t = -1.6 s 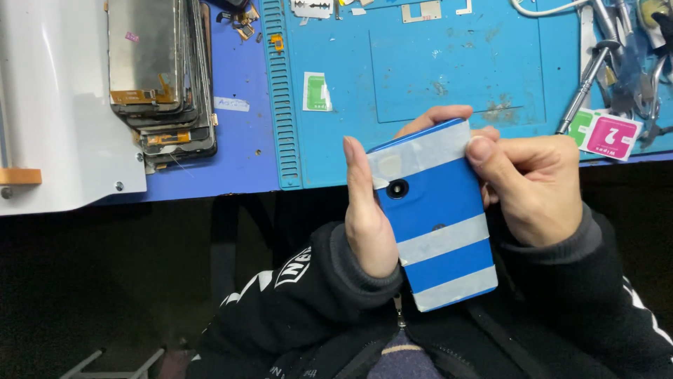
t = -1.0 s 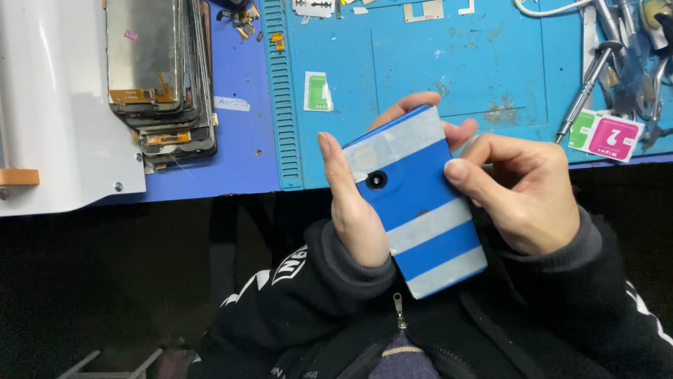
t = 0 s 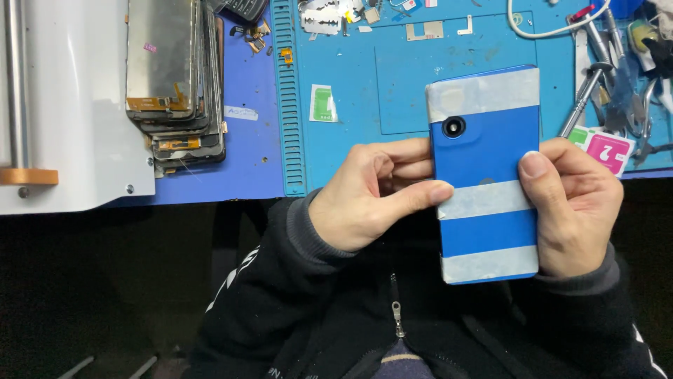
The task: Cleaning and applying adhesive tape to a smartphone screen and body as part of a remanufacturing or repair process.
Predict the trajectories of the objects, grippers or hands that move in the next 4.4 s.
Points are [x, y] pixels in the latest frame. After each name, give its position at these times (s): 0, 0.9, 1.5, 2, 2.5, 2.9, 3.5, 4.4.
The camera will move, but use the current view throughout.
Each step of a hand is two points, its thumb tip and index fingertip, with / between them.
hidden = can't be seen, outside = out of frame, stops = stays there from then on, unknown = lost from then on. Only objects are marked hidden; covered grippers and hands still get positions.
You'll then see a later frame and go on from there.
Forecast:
blue smartphone with tape strips: [485, 175] [441, 164] [420, 142] [405, 146] [389, 135] [405, 151] [388, 133] [400, 133]
left hand: [444, 183]/[463, 161] [392, 156]/[380, 144] [445, 163]/[445, 146] [447, 175]/[442, 146] [440, 141]/[426, 111] [459, 170]/[449, 131] [431, 130]/[413, 92] [438, 142]/[424, 118]
right hand: [529, 159]/[515, 174] [529, 184]/[538, 172] [503, 208]/[528, 191] [501, 199]/[523, 197] [469, 195]/[466, 181] [458, 198]/[476, 212] [457, 182]/[448, 176] [456, 159]/[454, 176]

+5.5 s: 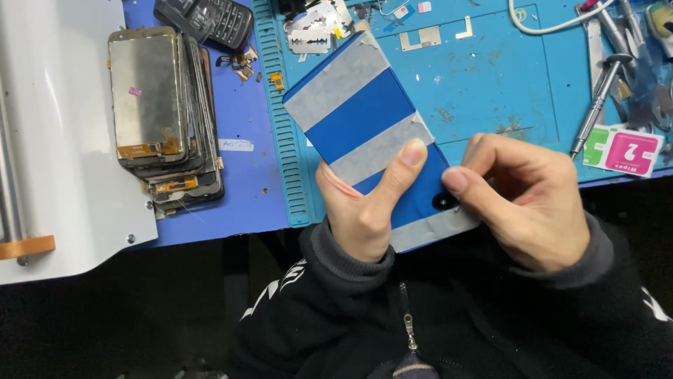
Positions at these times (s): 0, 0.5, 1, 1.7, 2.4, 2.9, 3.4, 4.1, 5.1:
blue smartphone with tape strips: [381, 145] [400, 164] [381, 144] [385, 144] [395, 148] [424, 179] [421, 202] stops
left hand: [420, 150]/[404, 128] [438, 168]/[427, 151] [416, 151]/[401, 124] [414, 151]/[400, 122] [408, 145]/[395, 106] [402, 145]/[395, 118] [420, 151]/[406, 134] [425, 156]/[408, 136] [431, 153]/[412, 137]
right hand: [453, 177]/[470, 197] [455, 155]/[469, 188] [468, 205]/[469, 203] [489, 178]/[470, 162] [502, 121]/[511, 85] [485, 199]/[476, 163] [457, 183]/[463, 178] [482, 174]/[462, 174] [467, 180]/[470, 190]

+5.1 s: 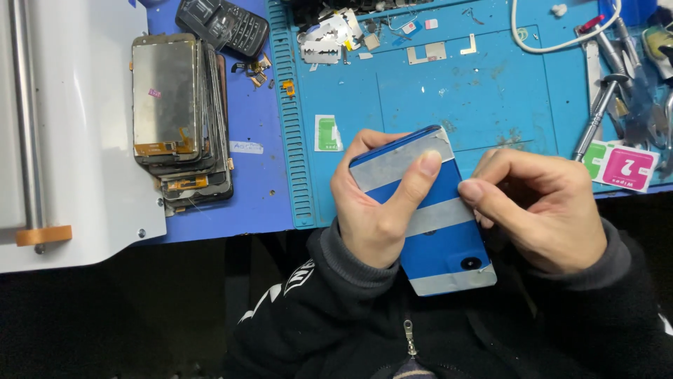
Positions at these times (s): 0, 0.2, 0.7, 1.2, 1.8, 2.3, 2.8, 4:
blue smartphone with tape strips: [426, 213] [426, 213] [430, 241] [443, 291] [452, 309] [450, 304] [444, 303] [442, 302]
left hand: [432, 162]/[415, 147] [440, 168]/[417, 150] [461, 197]/[428, 178] [464, 244]/[471, 245] [481, 262]/[499, 262] [477, 258]/[491, 268] [468, 252]/[488, 264] [467, 252]/[487, 268]
right hand: [467, 190]/[470, 199] [463, 179]/[478, 201] [470, 172]/[476, 191] [488, 224]/[489, 228] [426, 223]/[494, 220] [432, 219]/[481, 214] [446, 228]/[479, 227] [448, 229]/[467, 230]

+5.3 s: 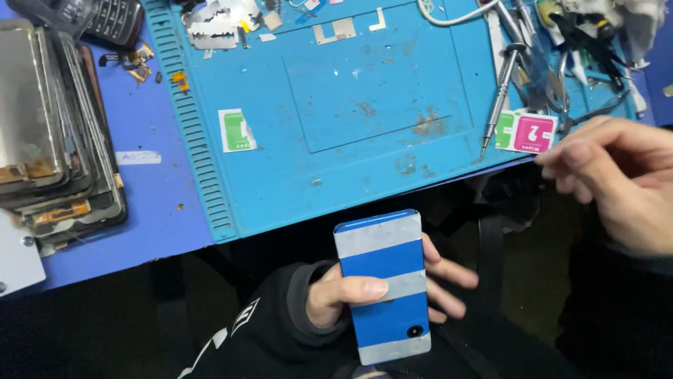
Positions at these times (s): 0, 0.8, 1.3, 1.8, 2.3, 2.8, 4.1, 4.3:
blue smartphone with tape strips: [383, 287] [381, 255] [378, 252] [371, 242] [380, 249] stops
small thin plastic pry pick: hidden hidden [556, 60] [433, 173] [418, 190] [414, 191] [405, 192] [398, 195]
left hand: [380, 287]/[435, 260] [374, 227]/[425, 237] [374, 224]/[421, 240] [369, 216]/[413, 234] [376, 230]/[412, 241] [379, 235]/[415, 243] [381, 237]/[412, 245] [381, 237]/[408, 249]
right hand: [562, 146]/[547, 160] [582, 18]/[602, 5] [554, 78]/[573, 44] [439, 172]/[438, 162] [432, 192]/[426, 185] [426, 194]/[410, 175] [420, 226]/[394, 181] [417, 228]/[390, 186]

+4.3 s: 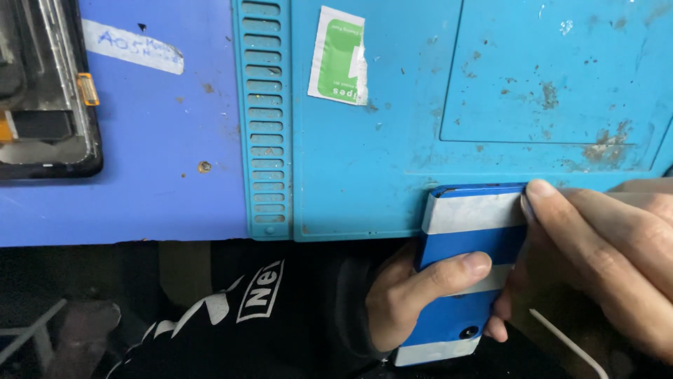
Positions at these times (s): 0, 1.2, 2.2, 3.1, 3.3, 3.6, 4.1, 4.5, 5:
blue smartphone with tape strips: [466, 276] [469, 280] [461, 276] [457, 274] [454, 274] stops
small thin plastic pry pick: [527, 207] [538, 208] [513, 203] [522, 204] [499, 203] [505, 203] [466, 201] [503, 209] [475, 200]
left hand: [478, 259]/[501, 282] [478, 257]/[504, 281] [478, 255]/[503, 280] [473, 253]/[495, 282] [470, 253]/[494, 279] [476, 254]/[498, 282] [468, 254]/[490, 279] [468, 256]/[488, 283] [469, 253]/[486, 286]
right hand: [526, 257]/[536, 196] [503, 262]/[541, 182] [505, 274]/[527, 193] [491, 267]/[518, 188] [489, 279]/[513, 191] [488, 273]/[514, 193] [477, 284]/[500, 182] [470, 286]/[496, 184] [486, 279]/[490, 186]

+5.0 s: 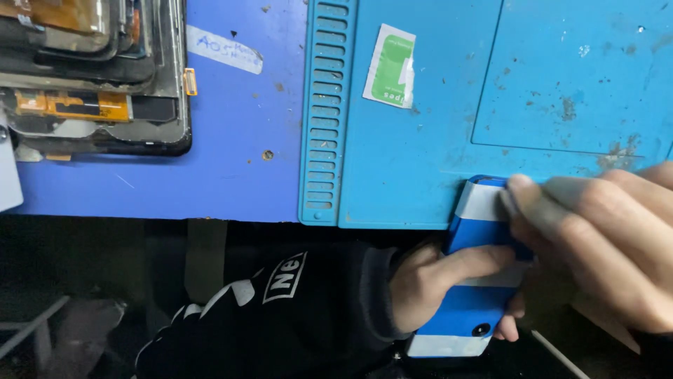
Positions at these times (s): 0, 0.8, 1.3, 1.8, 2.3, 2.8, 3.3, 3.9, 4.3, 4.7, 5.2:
blue smartphone with tape strips: [480, 273] [474, 271] [472, 271] [476, 272] [485, 262] [500, 257] [494, 256] [496, 255] [494, 258] stops
small thin plastic pry pick: [508, 201] [493, 200] [484, 201] [489, 205] [604, 260] [577, 259] [566, 247] [572, 245] [567, 243] [523, 239] [526, 235]
left hand: [497, 254]/[513, 287] [492, 255]/[508, 288] [491, 253]/[504, 288] [493, 254]/[508, 280] [500, 266]/[525, 247] [504, 271]/[526, 241] [495, 270]/[512, 254] [494, 270]/[508, 263] [490, 273]/[502, 269] [491, 277]/[498, 282] [488, 274]/[500, 277]
right hand: [517, 275]/[524, 188] [501, 284]/[507, 180] [514, 284]/[498, 181] [510, 294]/[512, 183] [624, 265]/[618, 237] [577, 289]/[599, 242] [565, 279]/[587, 231] [570, 277]/[583, 225] [569, 273]/[581, 221] [546, 277]/[542, 217] [563, 271]/[558, 220]

